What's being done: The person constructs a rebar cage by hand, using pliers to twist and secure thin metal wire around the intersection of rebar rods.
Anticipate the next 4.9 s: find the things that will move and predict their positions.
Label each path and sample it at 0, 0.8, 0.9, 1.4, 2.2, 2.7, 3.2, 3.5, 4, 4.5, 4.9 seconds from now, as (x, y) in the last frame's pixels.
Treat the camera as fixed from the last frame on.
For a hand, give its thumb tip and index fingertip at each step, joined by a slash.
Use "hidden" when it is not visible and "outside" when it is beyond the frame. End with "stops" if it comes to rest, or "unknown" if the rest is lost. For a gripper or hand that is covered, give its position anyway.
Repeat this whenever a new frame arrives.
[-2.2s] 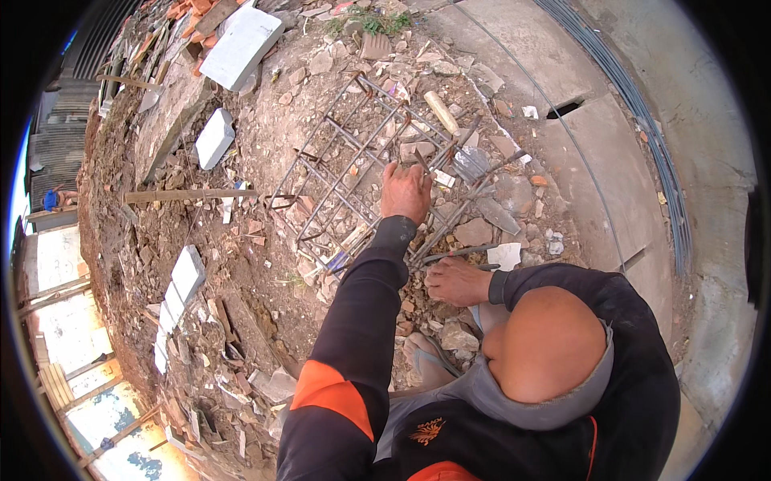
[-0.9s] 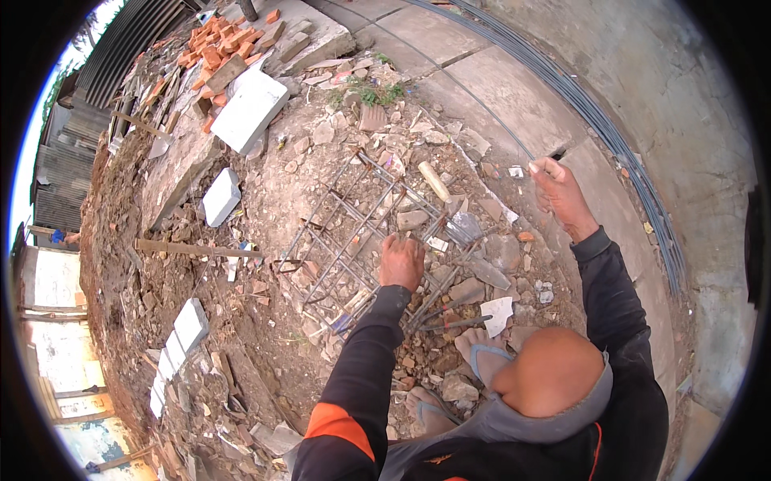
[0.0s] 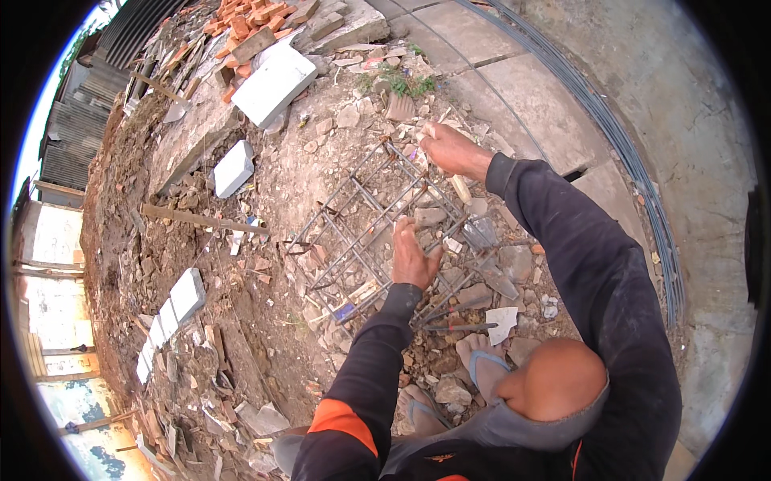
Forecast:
thin metal tie wire: (417, 162) (423, 206) (425, 206) (434, 183) (517, 217) (529, 181) (416, 202) (417, 183) (431, 183) (411, 220) (420, 233)
left hand: (437, 248)/(414, 226) (440, 247)/(413, 217) (440, 247)/(412, 216) (438, 248)/(427, 230) (441, 245)/(432, 243) (440, 246)/(431, 237) (439, 246)/(417, 220) (440, 247)/(424, 226) (441, 247)/(424, 222) (439, 248)/(428, 230) (440, 249)/(431, 235)
right hand: (422, 147)/(423, 153) (437, 207)/(447, 208) (438, 207)/(447, 207) (448, 164)/(448, 171) (537, 217)/(538, 217) (545, 181)/(531, 171) (441, 189)/(425, 189) (442, 159)/(428, 158) (461, 158)/(445, 155) (429, 210)/(419, 216) (436, 227)/(422, 227)

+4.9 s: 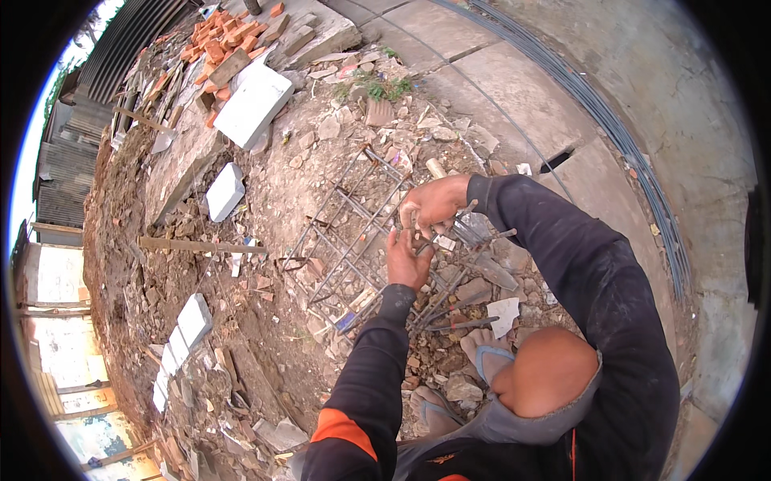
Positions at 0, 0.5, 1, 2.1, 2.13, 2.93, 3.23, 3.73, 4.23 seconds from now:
thin metal tie wire: (410, 236) (472, 217) (431, 257) (434, 250) (433, 249) stops
right hand: (424, 228)/(411, 229) (512, 207)/(516, 212) (441, 288)/(440, 275) (439, 276)/(441, 249) (438, 276)/(441, 249) (427, 276)/(446, 234) (431, 283)/(439, 249) (444, 299)/(434, 274) (438, 277)/(439, 266)

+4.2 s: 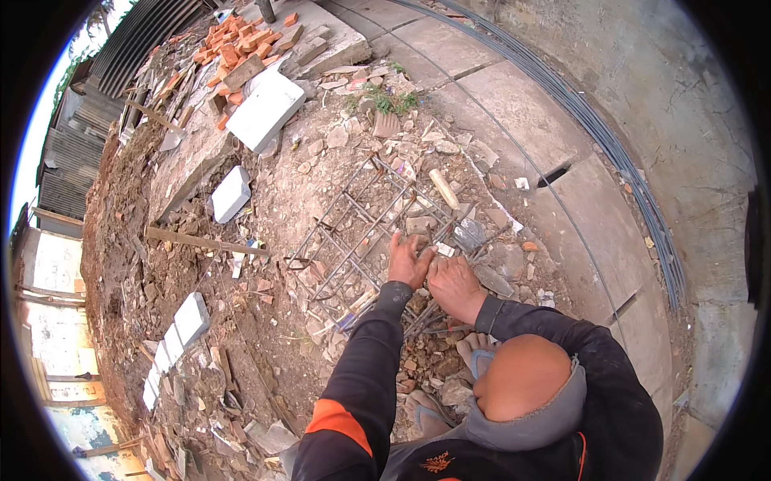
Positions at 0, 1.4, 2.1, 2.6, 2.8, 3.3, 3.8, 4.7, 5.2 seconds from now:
thin metal tie wire: (431, 255) (444, 266) (439, 234) (420, 234) (405, 239) (403, 234) (448, 280) (433, 252) (435, 252)
right hand: (441, 279)/(442, 269) (465, 295)/(460, 283) (456, 224)/(447, 224) (441, 232)/(443, 228) (419, 231)/(421, 230) (419, 226)/(420, 225) (492, 311)/(479, 302) (442, 274)/(442, 264) (444, 272)/(443, 265)

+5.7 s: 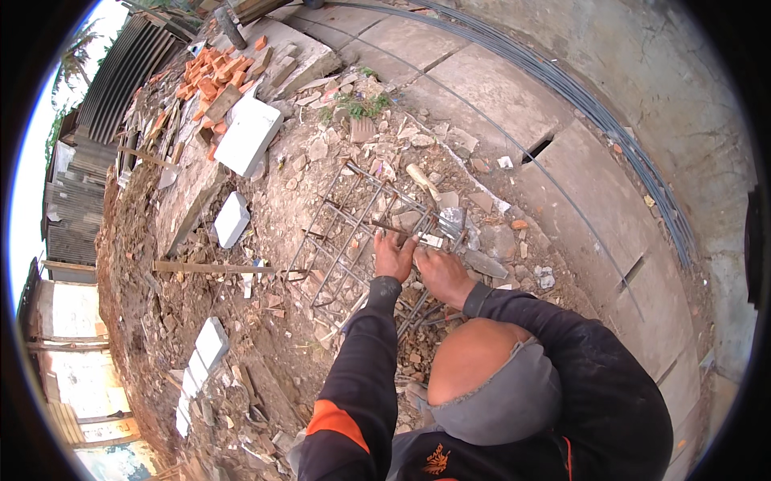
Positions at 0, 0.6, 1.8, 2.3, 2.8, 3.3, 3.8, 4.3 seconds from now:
thin metal tie wire: (416, 245) (437, 250) (415, 239) stops
right hand: (425, 263)/(422, 257) (462, 265)/(458, 255) (415, 245)/(423, 242) (417, 235)/(420, 238) (425, 236)/(417, 221) (437, 232)/(423, 222) (422, 220)/(415, 210) (423, 218)/(419, 215)

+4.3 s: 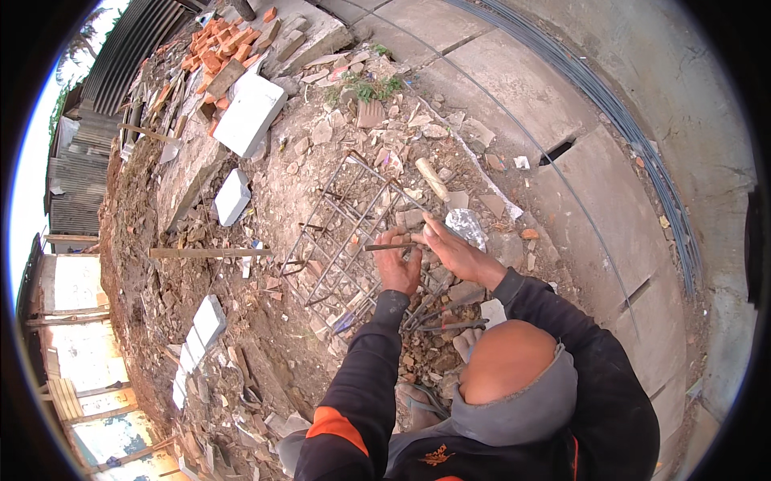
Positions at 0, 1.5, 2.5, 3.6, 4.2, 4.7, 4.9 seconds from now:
steel rebar cage: (376, 245) (382, 250) (374, 249) (374, 261) (371, 252) stops
thin metal tie wire: (414, 243) (420, 247) (417, 245) (419, 247) (423, 245) (406, 253) (418, 261)
left hand: (418, 249)/(411, 239) (415, 251)/(409, 245) (416, 252)/(407, 245) (417, 260)/(412, 252) (424, 255)/(420, 254) (376, 253)/(379, 254) (406, 276)/(406, 274)
right hand: (429, 229)/(425, 219) (427, 251)/(424, 236) (425, 254)/(424, 258) (424, 244)/(424, 250) (425, 241)/(426, 252) (423, 248)/(422, 252) (426, 249)/(424, 252)

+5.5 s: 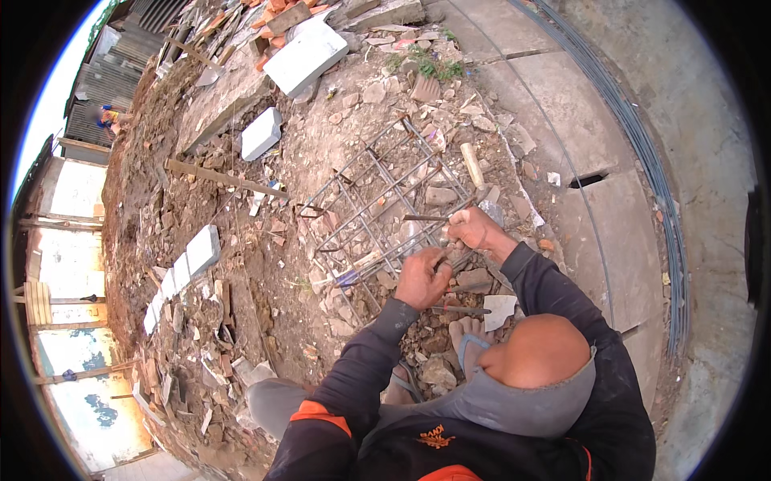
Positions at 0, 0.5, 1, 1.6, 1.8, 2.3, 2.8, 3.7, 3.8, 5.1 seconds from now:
thin metal tie wire: (443, 240) (441, 218) (444, 229) (450, 226) (447, 225) (447, 226) (447, 230) (449, 226) (451, 225) (465, 235)
left hand: (445, 265)/(448, 249) (436, 222)/(439, 218) (448, 232)/(447, 230) (445, 226)/(449, 223) (444, 227)/(447, 223) (439, 224)/(440, 225) (435, 225)/(443, 226) (445, 224)/(448, 229) (446, 224)/(448, 229) (454, 222)/(460, 224)
right hand: (446, 227)/(448, 233) (446, 224)/(443, 229) (450, 223)/(448, 230) (458, 228)/(452, 226) (455, 230)/(447, 227) (454, 231)/(450, 227) (454, 231)/(452, 232) (456, 231)/(450, 224) (458, 230)/(452, 223) (463, 225)/(454, 226)

